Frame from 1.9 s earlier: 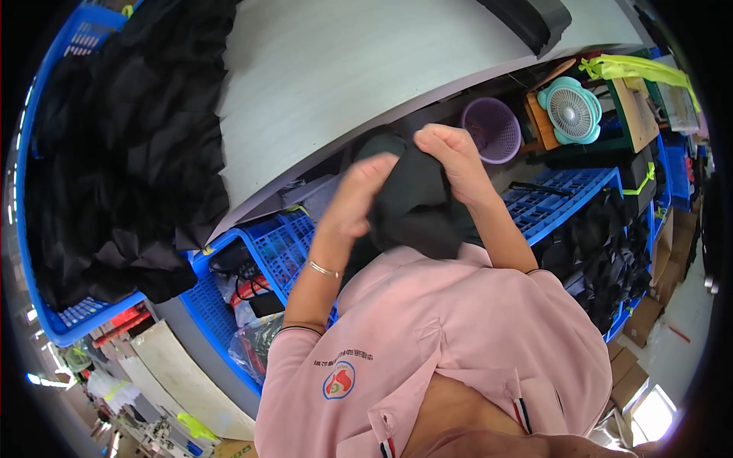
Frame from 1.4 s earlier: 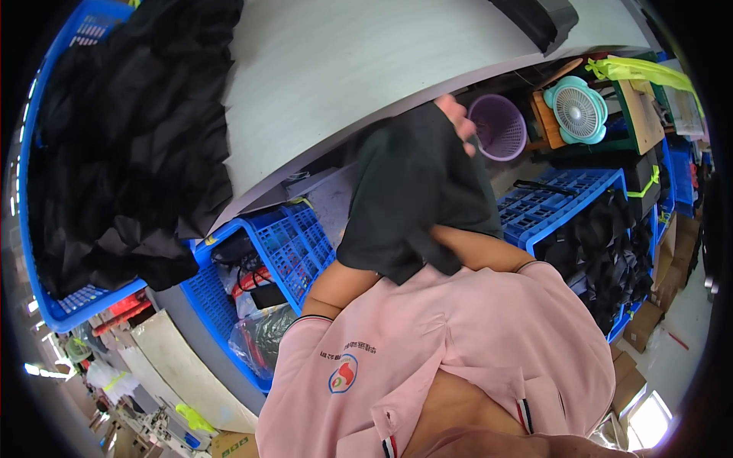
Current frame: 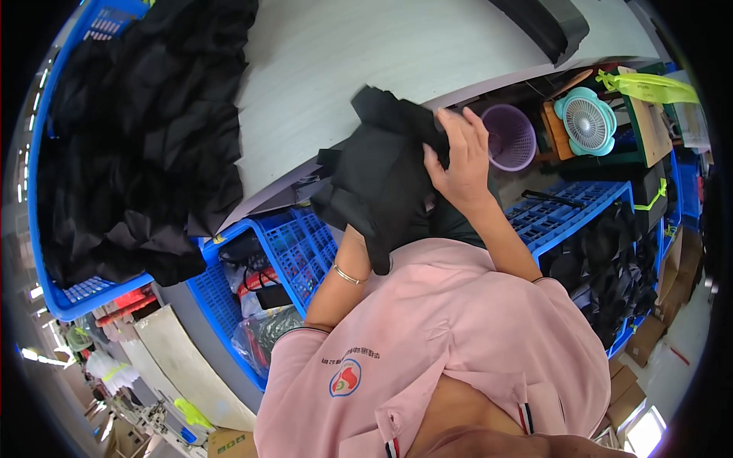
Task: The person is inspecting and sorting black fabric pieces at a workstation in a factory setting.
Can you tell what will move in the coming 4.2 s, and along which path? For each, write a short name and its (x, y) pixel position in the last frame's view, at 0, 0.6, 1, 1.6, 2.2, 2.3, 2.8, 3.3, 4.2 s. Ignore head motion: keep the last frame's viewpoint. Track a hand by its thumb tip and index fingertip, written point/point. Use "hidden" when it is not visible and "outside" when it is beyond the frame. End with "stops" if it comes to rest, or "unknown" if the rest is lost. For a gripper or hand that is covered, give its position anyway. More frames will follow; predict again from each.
black fabric cover with strap: (378, 172) (383, 182) (341, 131) (379, 56) (386, 56) (383, 60) (380, 70) (372, 68) (363, 46)
left hand: (418, 178)/(408, 144) (400, 181)/(396, 153) (317, 147)/(327, 133) (326, 90)/(320, 83) (422, 111)/(406, 87) (427, 118)/(407, 93) (399, 111)/(389, 86) (400, 113)/(391, 94) (340, 98)/(314, 81)
right hand: (430, 146)/(444, 112) (427, 150)/(432, 146) (440, 113)/(440, 112) (402, 92)/(403, 72) (411, 93)/(420, 89) (412, 93)/(419, 87) (428, 90)/(412, 93) (402, 105)/(398, 101) (504, 21)/outside

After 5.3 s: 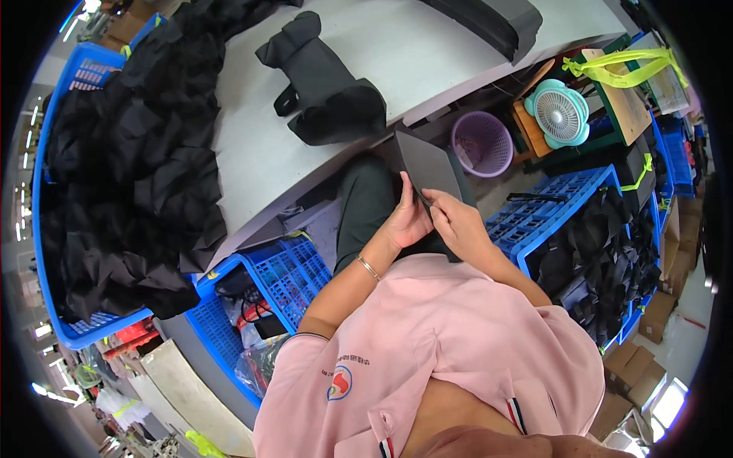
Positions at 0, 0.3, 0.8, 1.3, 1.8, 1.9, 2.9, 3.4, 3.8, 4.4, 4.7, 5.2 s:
black fabric cover with strap: (321, 82) (321, 82) (321, 82) (329, 61) (371, 101) (373, 100) (390, 115) (390, 113) (362, 104) (351, 100) (358, 108) (392, 104)
stiff black insert panel: (427, 177) (432, 191) (393, 172) (383, 144) hidden hidden hidden hidden hidden hidden hidden hidden
left hand: (401, 172)/(445, 180) (416, 179)/(453, 164) (414, 186)/(412, 163) (321, 133)/(320, 97) (376, 173)/(390, 162) (379, 182)/(387, 164) (386, 181)/(384, 141) (389, 187)/(367, 146) (342, 185)/(331, 159) (371, 168)/(376, 157) (385, 175)/(384, 163) (367, 207)/(366, 202)
right hand: (435, 210)/(432, 201) (452, 236)/(449, 238) (421, 214)/(421, 190) (404, 180)/(406, 144) (387, 158)/(386, 136) (391, 151)/(389, 133) (414, 127)/(397, 120) (411, 127)/(395, 115) (370, 157)/(363, 131) (369, 180)/(362, 168) (361, 171)/(361, 160) (383, 155)/(386, 142)

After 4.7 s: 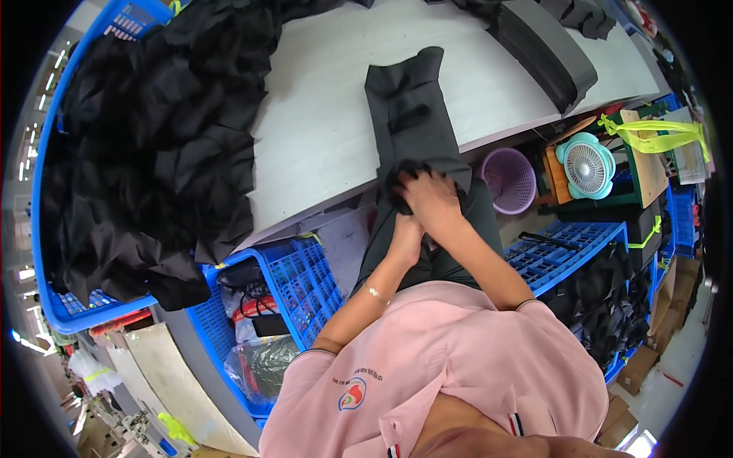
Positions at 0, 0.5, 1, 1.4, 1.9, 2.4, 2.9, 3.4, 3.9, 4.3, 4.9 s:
black fabric cover with strap: (412, 126) (448, 132) (416, 207) (475, 276) (458, 297) (453, 298) (442, 221) (404, 184) (411, 166) (414, 159) (420, 182)
left hand: (426, 200)/(425, 186) (405, 230)/(406, 225) (385, 205)/(393, 187) (422, 249)/(438, 230) (422, 267)/(409, 240) (429, 254)/(414, 231) (417, 203)/(412, 185) (405, 194)/(400, 182) (371, 173)/(388, 168) (385, 160)/(381, 150) (387, 195)/(389, 190)
right hand: (404, 192)/(405, 181) (428, 180)/(433, 167) (484, 240)/(480, 236) (491, 255)/(477, 244) (460, 279)/(473, 263) (447, 278)/(465, 271) (452, 206)/(456, 207) (422, 190)/(436, 187) (435, 156)/(430, 146) (433, 153)/(439, 145) (485, 148)/(482, 170)

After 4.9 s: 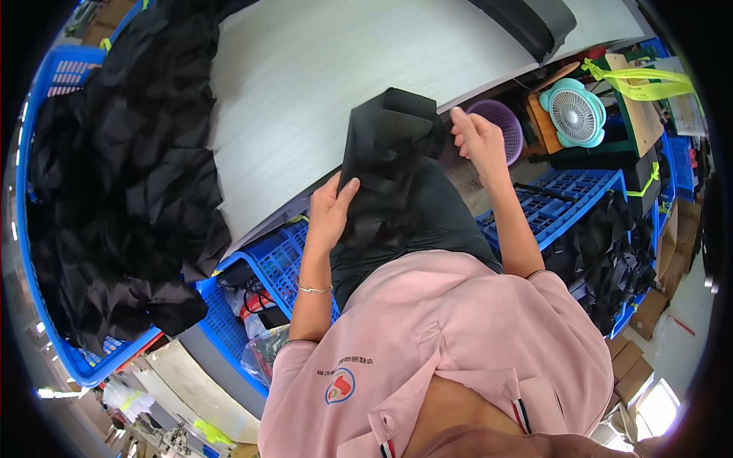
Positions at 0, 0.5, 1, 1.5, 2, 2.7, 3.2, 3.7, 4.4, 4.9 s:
black fabric cover with strap: (384, 166) (391, 171) (407, 166) (440, 211) (440, 202) (581, 245) hidden hidden hidden hidden
black sewn fabric piece: hidden hidden hidden hidden hidden hidden hidden (132, 71) (347, 99) (388, 106)
left hand: (357, 180)/(359, 173) (362, 184)/(370, 178) (370, 176)/(373, 164) (396, 193)/(402, 181) (414, 203)/(404, 172) (396, 205)/(395, 190) (377, 183)/(378, 173) (160, 59)/(149, 48) (387, 170)/(351, 142) (396, 137)/(393, 131)
right hand: (455, 114)/(456, 137) (471, 112)/(461, 114) (447, 226)/(455, 232) (471, 211)/(456, 192) (455, 198)/(458, 180) (578, 261)/(590, 263) (539, 251)/(554, 240) (549, 227)/(557, 210) (436, 179)/(432, 154) (413, 172)/(409, 163)

